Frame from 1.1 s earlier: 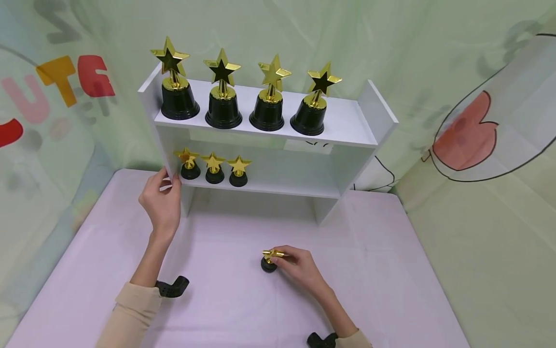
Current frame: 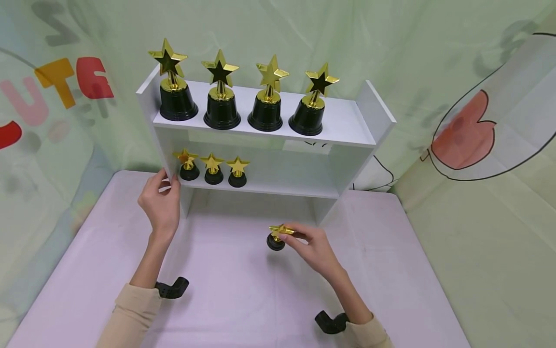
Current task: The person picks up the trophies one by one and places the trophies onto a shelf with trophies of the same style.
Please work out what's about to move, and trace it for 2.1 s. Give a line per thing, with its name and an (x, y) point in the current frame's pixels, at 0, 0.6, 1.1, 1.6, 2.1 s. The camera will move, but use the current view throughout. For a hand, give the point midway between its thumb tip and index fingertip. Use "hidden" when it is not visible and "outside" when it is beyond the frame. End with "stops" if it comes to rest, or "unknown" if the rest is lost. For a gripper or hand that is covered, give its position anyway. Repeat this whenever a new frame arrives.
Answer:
small gold star trophy: (276, 238) (277, 208) (274, 187) (270, 176) (269, 175)
right hand: (293, 234) (296, 204) (291, 181) (285, 168) (285, 169)

